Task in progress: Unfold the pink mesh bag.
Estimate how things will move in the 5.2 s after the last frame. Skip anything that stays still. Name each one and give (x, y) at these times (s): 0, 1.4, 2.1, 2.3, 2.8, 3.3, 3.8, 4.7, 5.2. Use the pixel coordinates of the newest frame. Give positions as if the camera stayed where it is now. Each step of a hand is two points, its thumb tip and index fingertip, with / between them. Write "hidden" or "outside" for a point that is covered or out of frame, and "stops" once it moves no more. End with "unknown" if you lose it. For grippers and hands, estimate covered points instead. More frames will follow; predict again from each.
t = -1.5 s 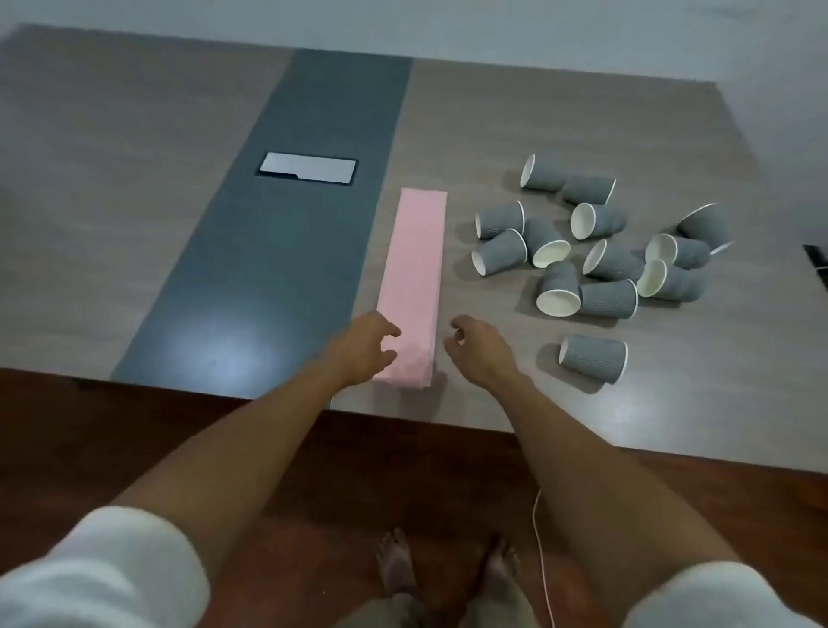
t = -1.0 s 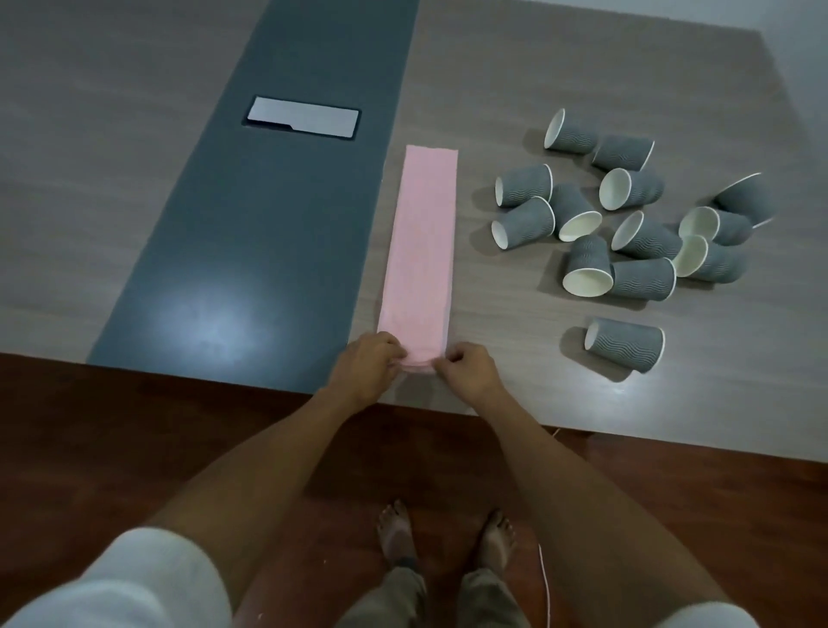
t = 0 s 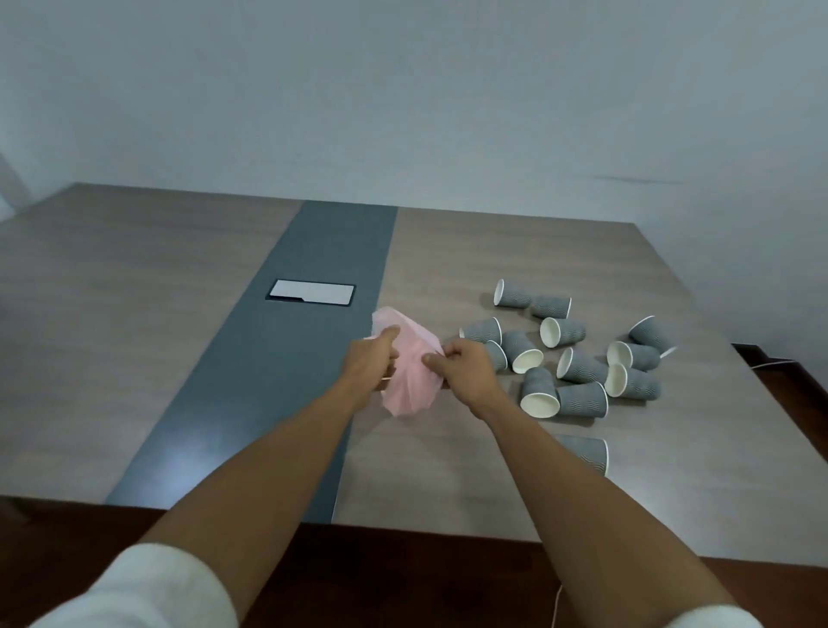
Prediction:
pink mesh bag: (410, 364) (420, 378) (419, 388) (416, 388) (439, 367) (423, 402) (410, 391) (407, 393) (419, 396)
left hand: (398, 329)/(399, 354) (363, 358)/(345, 332) (328, 349)/(334, 351) (313, 350)/(316, 348) (383, 337)/(354, 314) (416, 338)/(409, 341) (369, 347)/(370, 329) (342, 351)/(356, 318) (354, 387)/(377, 368)
right hand: (426, 362)/(438, 365) (536, 380)/(530, 372) (532, 401)/(527, 397) (518, 383)/(497, 384) (525, 349)/(513, 340) (504, 409)/(504, 399) (512, 394)/(508, 366) (467, 413)/(468, 364) (460, 397)/(476, 368)

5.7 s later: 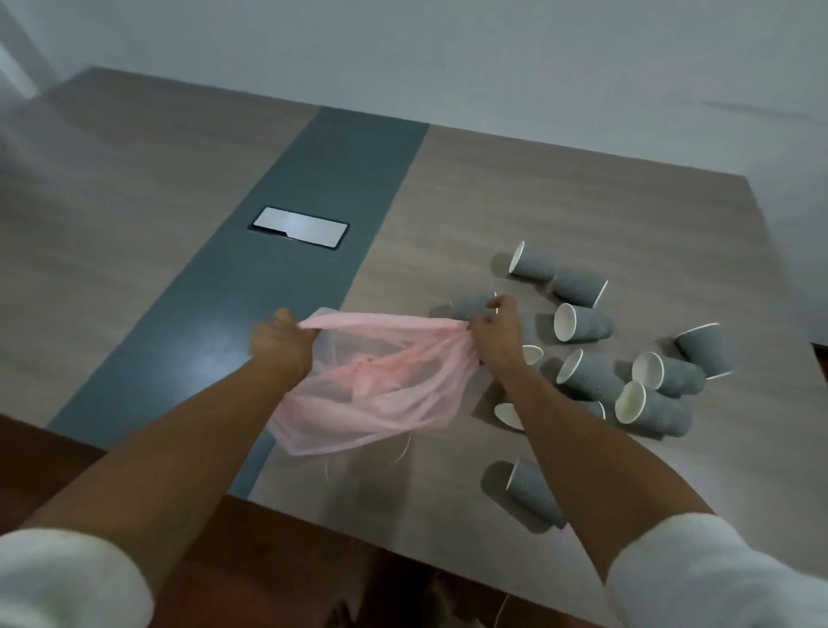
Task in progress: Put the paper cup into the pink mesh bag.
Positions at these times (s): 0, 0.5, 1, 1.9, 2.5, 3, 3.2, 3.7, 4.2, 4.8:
pink mesh bag: (375, 378) (370, 401) (374, 405) (391, 368) (416, 335) (428, 329) (424, 326) (436, 326) (463, 327) (464, 331)
gray paper cup: (456, 353) (461, 347) (381, 374) (403, 363) (429, 349) (432, 341) (429, 338) (475, 335) (477, 337) (480, 340)
gray paper cup: (471, 307) (471, 307) (471, 307) (451, 270) (415, 322) (424, 318) (422, 316) (453, 310) (461, 308) hidden
gray paper cup: (528, 343) (528, 343) (528, 343) (528, 343) (528, 343) (517, 327) (527, 271) (417, 330) (431, 325) (433, 329)
gray paper cup: (515, 408) (515, 408) (515, 408) (515, 408) (515, 408) (515, 408) (515, 408) (515, 408) (521, 399) (452, 297)
left hand: (299, 358)/(301, 322) (333, 380)/(330, 324) (333, 369)/(341, 332) (354, 341)/(350, 311) (379, 291)/(396, 268) (398, 283)/(415, 255) (392, 288)/(409, 261) (381, 300)/(416, 269) (430, 294)/(432, 260) (409, 305)/(427, 257)
right hand: (475, 320)/(484, 309) (486, 341)/(490, 329) (409, 355)/(404, 362) (468, 270)/(464, 264) (426, 330)/(427, 331) (520, 342)/(511, 315) (542, 278)/(540, 280) (422, 337)/(420, 305) (520, 415)/(515, 370) (478, 299)/(471, 290)

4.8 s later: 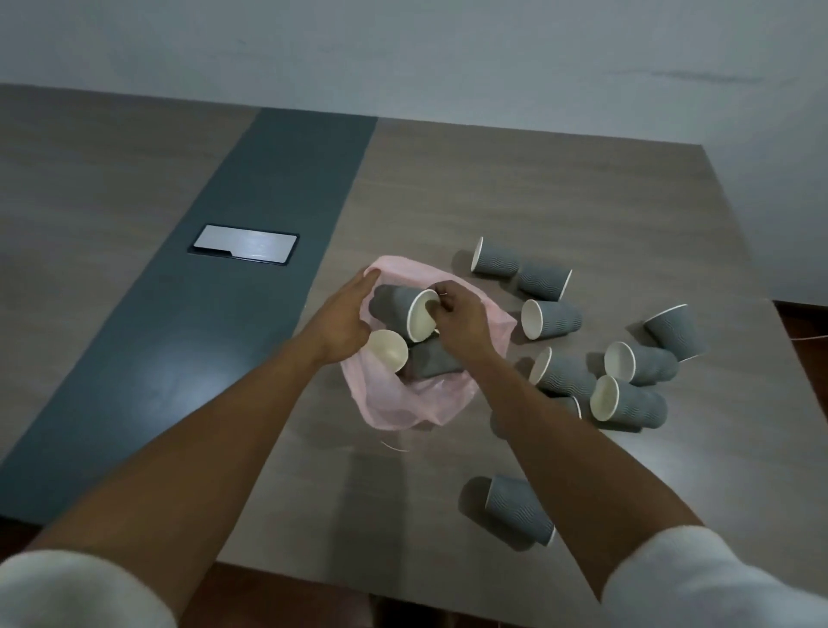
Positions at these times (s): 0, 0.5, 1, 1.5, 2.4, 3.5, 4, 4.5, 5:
pink mesh bag: (420, 347) (419, 341) (423, 347) (435, 337) (440, 333) (449, 334) (454, 331) (451, 320) (454, 315)
gray paper cup: (435, 359) (425, 371) (444, 364) (449, 362) (454, 366) (465, 372) (471, 368) (469, 360) (478, 360)
gray paper cup: hidden hidden (426, 327) (439, 323) (438, 327) (444, 336) (456, 333) (457, 324) (463, 326)
gray paper cup: (384, 351) (380, 350) (387, 352) (403, 337) (407, 338) (420, 344) (425, 341) (430, 331) (429, 339)
gray paper cup: (404, 311) (390, 310) (386, 320) (402, 305) (404, 309) (406, 315) (408, 314) (414, 306) (409, 306)
gray paper cup: (551, 320) (551, 320) (543, 317) (501, 286) (455, 293) (434, 303) (434, 303) (438, 296) (443, 297)
gray paper cup: (495, 258) (495, 258) (495, 258) (495, 258) (495, 258) (463, 294) (473, 298) (477, 289) (481, 279)
gray paper cup: (545, 281) (545, 281) (545, 281) (545, 281) (545, 281) (545, 281) (550, 266) (460, 260) (451, 259)
left hand: (357, 326)/(372, 271) (375, 312)/(382, 261) (402, 293)/(413, 285) (421, 257)/(438, 257) (421, 259)/(447, 244) (416, 246)/(446, 242) (421, 248)/(455, 236) (429, 232)/(457, 230) (435, 277)/(443, 253)
right hand: (432, 310)/(423, 302) (414, 301)/(416, 308) (530, 320)/(546, 311) (528, 265)/(519, 269) (510, 242)/(497, 220) (454, 316)/(447, 305) (553, 278)/(549, 280) (474, 298)/(467, 293) (529, 305)/(528, 292)

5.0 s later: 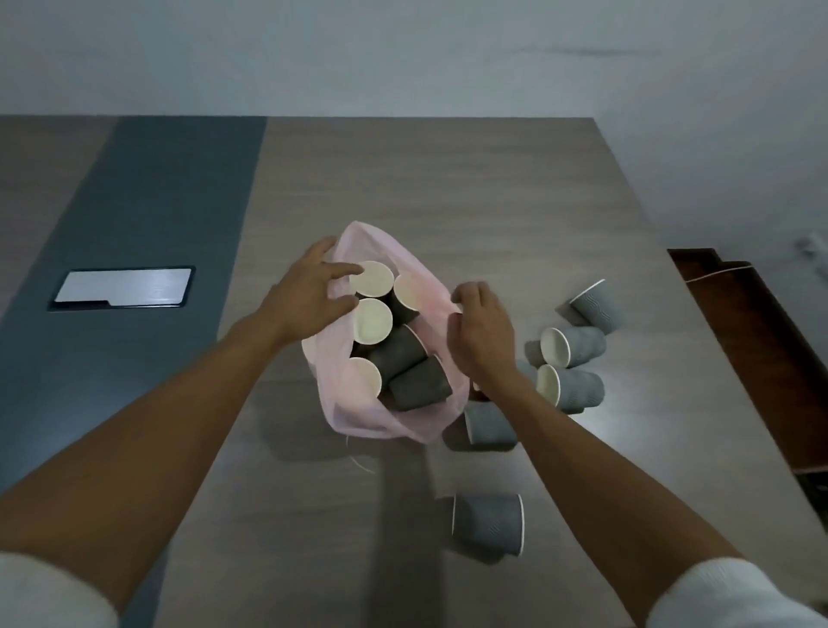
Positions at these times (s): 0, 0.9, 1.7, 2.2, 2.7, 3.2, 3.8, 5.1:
pink mesh bag: (386, 341) (382, 340) (392, 348) (384, 360) (377, 356) (379, 357) (392, 361) (496, 277)
gray paper cup: (419, 385) hidden (424, 403) (428, 408) (425, 407) (423, 405) (435, 411) hidden
gray paper cup: (397, 352) hidden (399, 373) (401, 379) (401, 379) (400, 378) (404, 390) hidden
gray paper cup: (361, 379) (355, 379) (359, 390) (357, 395) (346, 392) (344, 399) (359, 400) hidden
gray paper cup: (332, 343) (321, 346) (325, 355) (328, 362) hidden hidden hidden hidden
gray paper cup: (370, 321) (355, 339) hidden hidden hidden hidden hidden hidden
gray paper cup: (408, 294) hidden (404, 318) (408, 322) (413, 326) (414, 328) (427, 320) (524, 273)
gray paper cup: (371, 280) (355, 284) (366, 300) (369, 304) (368, 303) (374, 309) (383, 311) (481, 253)
gray paper cup: (524, 375) (375, 300) (365, 341) (368, 349) (367, 350) (366, 352) (373, 358) (486, 289)
gray paper cup: (489, 423) (489, 423) (517, 465) (409, 322) (321, 319) (315, 349) (324, 360) hidden
gray paper cup: (488, 522) (488, 522) (488, 522) (488, 522) (488, 522) (488, 522) (424, 347) hidden
left hand: (356, 304)/(361, 273) (300, 348)/(307, 295) (343, 364)/(323, 301) (329, 402)/(298, 338) (307, 390)/(268, 316) (324, 363)/(297, 312) (341, 408)/(298, 337) (415, 259)/(401, 211)
right hand: (462, 316)/(458, 302) (371, 319)/(382, 319) (518, 455)/(534, 447) (437, 345)/(440, 354) (344, 341)/(342, 349) (435, 425)/(448, 427) (446, 377)/(447, 347) (609, 243)/(602, 253)

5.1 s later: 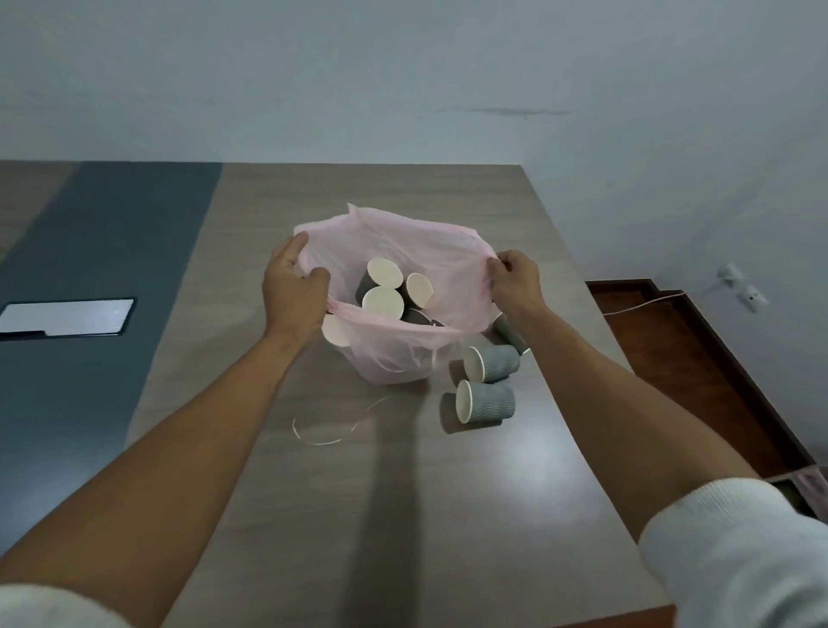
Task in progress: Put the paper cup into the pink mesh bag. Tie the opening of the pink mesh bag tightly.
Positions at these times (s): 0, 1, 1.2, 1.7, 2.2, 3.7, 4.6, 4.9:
pink mesh bag: (396, 295) (434, 292) (432, 294) (435, 302) (431, 304) (416, 305) (467, 278) (469, 292)
gray paper cup: (417, 290) (441, 281) hidden hidden hidden hidden hidden hidden
gray paper cup: (382, 274) (402, 267) (401, 267) (405, 275) (401, 272) (400, 271) hidden hidden
gray paper cup: (383, 304) (406, 297) (406, 295) (405, 298) (401, 298) (396, 298) hidden hidden
gray paper cup: (510, 331) (508, 238) (447, 292) (464, 298) (440, 276) hidden hidden hidden
gray paper cup: (492, 363) (492, 363) (492, 363) (496, 360) (443, 302) (449, 305) hidden hidden
gray paper cup: (485, 401) (485, 401) (485, 401) (485, 401) (485, 401) (434, 278) hidden hidden
left hand: (317, 278)/(307, 239) (379, 270)/(370, 242) (384, 268)/(376, 240) (372, 266)/(360, 237) (372, 271)/(360, 237) (351, 259)/(346, 238) (321, 222)/(317, 215) (313, 235)/(314, 223)
right hand: (496, 265)/(490, 273) (501, 261)/(527, 238) (467, 285)/(485, 259) (484, 361)/(513, 342) (444, 293)/(460, 280) (495, 277)/(523, 275) (616, 221)/(610, 212) (614, 245)/(598, 234)

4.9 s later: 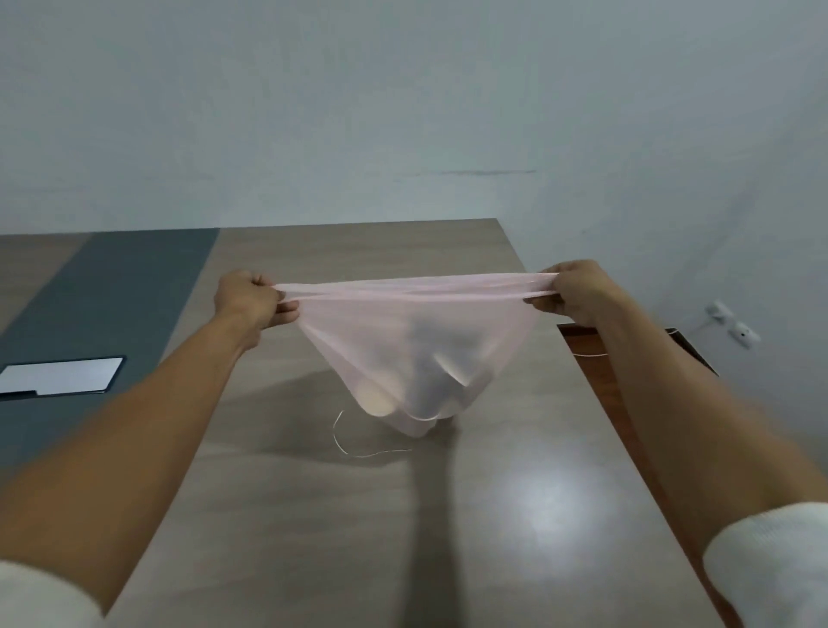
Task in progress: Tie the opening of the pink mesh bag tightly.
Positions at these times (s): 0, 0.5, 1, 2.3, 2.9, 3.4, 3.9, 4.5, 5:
pink mesh bag: (417, 344) (406, 355) (400, 360) (407, 383) (413, 389) (401, 396) (410, 392) (404, 394) (415, 395)
left hand: (271, 298)/(270, 287) (281, 306)/(275, 306) (264, 306)/(266, 314) (400, 362)/(402, 356) (420, 363)/(412, 372) (398, 361)/(394, 372) (412, 359)/(409, 373) (356, 340)/(308, 314) (395, 354)/(387, 333)
right hand: (552, 296)/(536, 286) (525, 347)/(520, 297) (517, 312)/(512, 326) (425, 356)/(426, 373) (451, 327)/(444, 332) (467, 328)/(463, 325) (473, 288)/(462, 308) (409, 351)/(428, 359) (405, 361)/(419, 361)

